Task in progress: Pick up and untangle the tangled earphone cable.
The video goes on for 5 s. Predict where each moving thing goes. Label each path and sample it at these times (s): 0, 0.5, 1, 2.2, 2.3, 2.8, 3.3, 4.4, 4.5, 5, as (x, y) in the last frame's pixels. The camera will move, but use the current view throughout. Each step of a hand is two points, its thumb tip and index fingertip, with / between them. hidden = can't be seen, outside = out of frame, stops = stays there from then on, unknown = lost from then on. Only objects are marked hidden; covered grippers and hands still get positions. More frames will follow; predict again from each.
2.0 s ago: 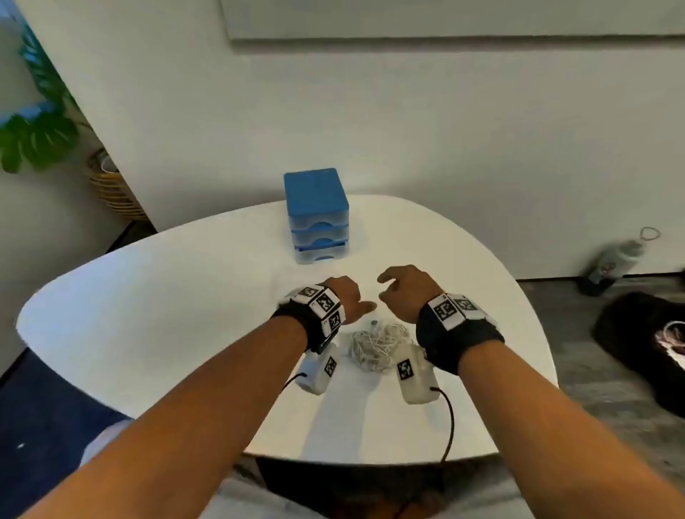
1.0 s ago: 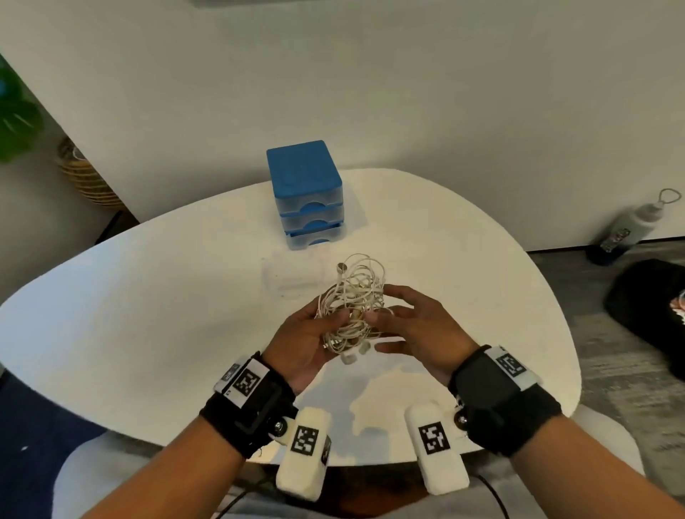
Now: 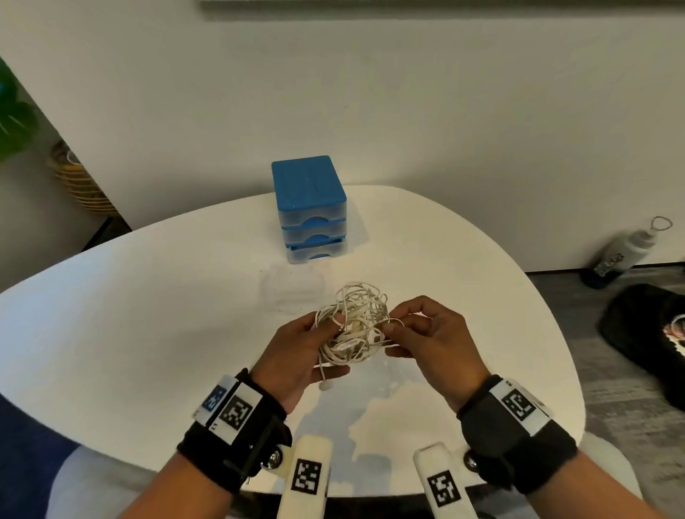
tangled white earphones: (352, 324) (343, 307) (335, 297) (336, 292) (336, 293) (358, 317) (339, 292) (367, 308) (371, 311) (369, 314)
left hand: (344, 315)/(353, 316) (338, 320)/(345, 306) (322, 295)/(336, 292) (332, 297)/(338, 291) (336, 299)/(340, 291) (383, 341)/(364, 309) (337, 299)/(343, 297) (357, 328)/(357, 328) (359, 332)/(358, 331) (365, 338)/(359, 334)
right hand: (387, 327)/(390, 319) (384, 322)/(380, 306) (388, 323)/(389, 316) (387, 314)/(381, 316) (386, 313)/(381, 316) (382, 321)/(377, 303) (374, 333)/(385, 334) (383, 331)/(366, 322) (382, 329)/(375, 314) (390, 325)/(384, 275)

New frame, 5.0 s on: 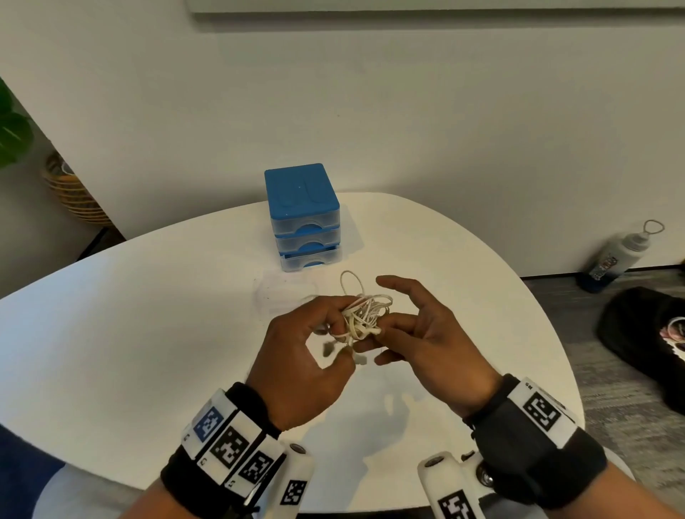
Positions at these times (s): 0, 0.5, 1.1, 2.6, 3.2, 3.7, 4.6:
tangled white earphones: (360, 319) (366, 318) (360, 316) (354, 309) (359, 322) (369, 357) (355, 338)
left hand: (356, 344)/(349, 340) (364, 349)/(362, 346) (341, 302)/(360, 305) (359, 318)/(371, 317) (354, 336)/(357, 317) (360, 336)/(365, 328) (343, 321)/(353, 311)
right hand: (381, 331)/(375, 280) (386, 330)/(377, 319) (381, 323)/(378, 299) (367, 328)/(370, 333) (395, 305)/(406, 317) (408, 293)/(405, 291) (376, 332)/(366, 338)

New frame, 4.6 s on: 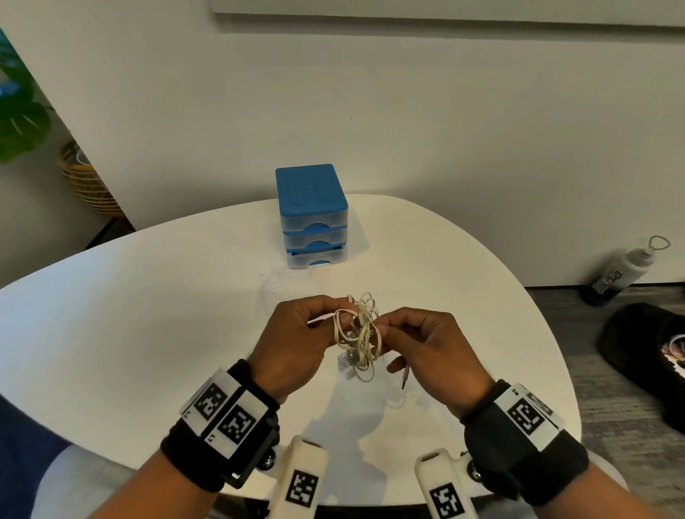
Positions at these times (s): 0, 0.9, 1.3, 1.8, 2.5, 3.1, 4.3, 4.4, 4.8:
tangled white earphones: (360, 334) (359, 311) (312, 326) (297, 334) (342, 345) (354, 344) (320, 320) stops
left hand: (349, 317)/(359, 308) (373, 336)/(363, 327) (313, 342)/(317, 297) (302, 344)/(297, 322) (327, 315)/(340, 319) (343, 318)/(360, 307) (291, 288)/(304, 303) (288, 287)/(306, 304) (282, 281)/(298, 301)
right hand: (381, 329)/(370, 334) (360, 348)/(358, 343) (393, 304)/(391, 319) (389, 294)/(372, 304) (414, 300)/(421, 282) (371, 330)/(368, 322) (466, 251)/(448, 265) (425, 285)/(413, 302) (475, 273)/(438, 309)

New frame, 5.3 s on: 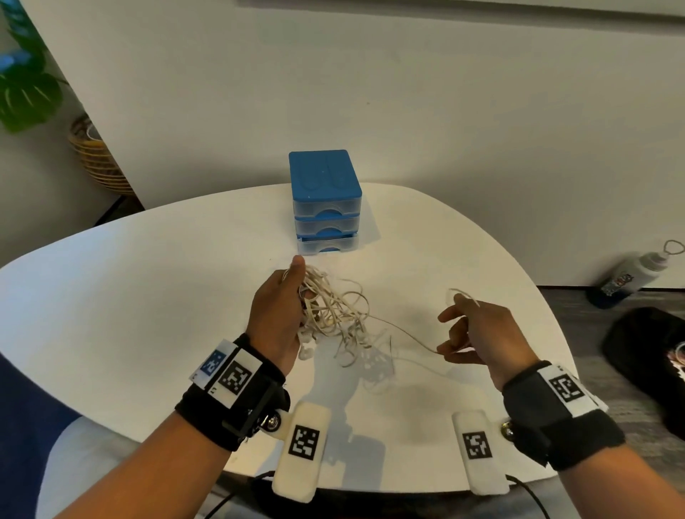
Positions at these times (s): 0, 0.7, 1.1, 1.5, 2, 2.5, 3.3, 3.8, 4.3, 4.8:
tangled white earphones: (333, 310) (349, 310) (369, 321) (370, 325) (362, 318) (345, 325) (337, 331) (328, 330) (316, 321) (344, 348)
left hand: (300, 258)/(317, 279) (331, 259)/(349, 272) (388, 326)/(374, 294) (385, 319)/(374, 290) (381, 324)/(374, 299) (356, 331)/(351, 311) (327, 326)/(316, 330) (308, 328)/(301, 330) (301, 300)/(309, 303) (349, 322)/(345, 325)
right hand: (461, 294)/(442, 319) (377, 309)/(372, 305) (391, 311)/(391, 316) (386, 321)/(388, 323) (374, 319)/(378, 310) (412, 288)/(419, 298) (455, 282)/(461, 288) (540, 216)/(546, 223) (441, 298)/(438, 267) (359, 333)/(372, 351)

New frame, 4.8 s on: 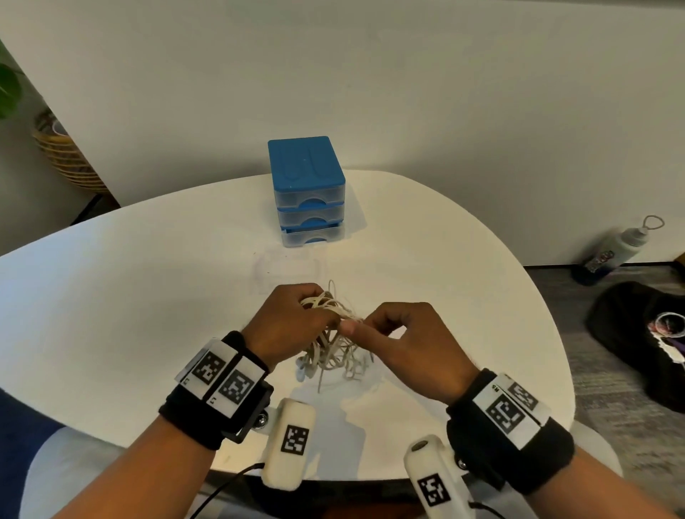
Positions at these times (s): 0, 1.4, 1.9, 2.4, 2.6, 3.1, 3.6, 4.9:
tangled white earphones: (333, 339) (321, 324) (310, 330) (304, 309) (301, 297) (277, 310) (325, 340) (365, 338)
left hand: (337, 313)/(333, 316) (337, 267)/(317, 290) (323, 275)/(291, 287) (277, 230)/(237, 259) (249, 211)/(223, 252) (268, 236)/(236, 265) (336, 284)/(303, 299) (373, 322)/(363, 292)
right hand: (346, 323)/(361, 341) (369, 345)/(373, 289) (354, 322)/(370, 338) (351, 342)/(336, 322) (315, 369)/(308, 333) (392, 275)/(379, 305) (360, 296)/(367, 326) (375, 291)/(366, 302)

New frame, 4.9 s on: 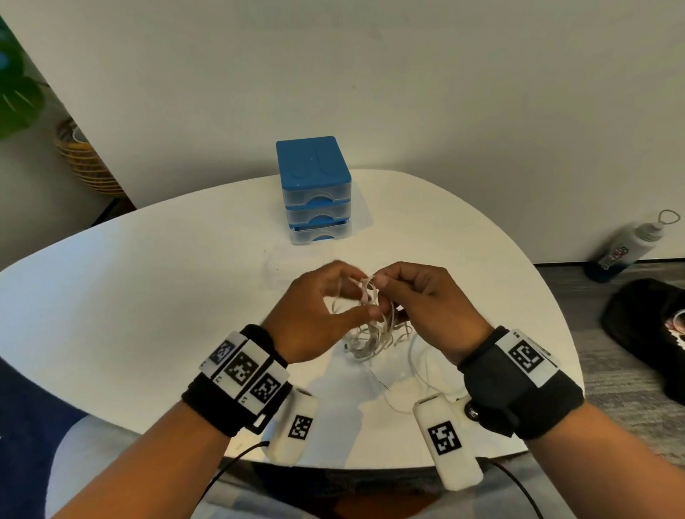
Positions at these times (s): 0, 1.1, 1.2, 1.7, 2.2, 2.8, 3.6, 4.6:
tangled white earphones: (370, 326) (337, 323) (339, 322) (337, 307) (374, 344) (342, 316) (346, 314) (375, 292)
left hand: (377, 311)/(368, 282) (326, 265)/(326, 286) (325, 260)/(327, 281) (304, 303)/(297, 319) (372, 293)/(371, 271) (341, 297)/(348, 288) (341, 309)/(338, 296) (337, 271)/(338, 268)
right hand: (379, 281)/(371, 292) (401, 260)/(397, 277) (406, 259)/(399, 271) (467, 202)/(462, 208) (398, 239)/(391, 247) (481, 191)/(471, 206) (401, 283)/(390, 288) (460, 215)/(452, 226)

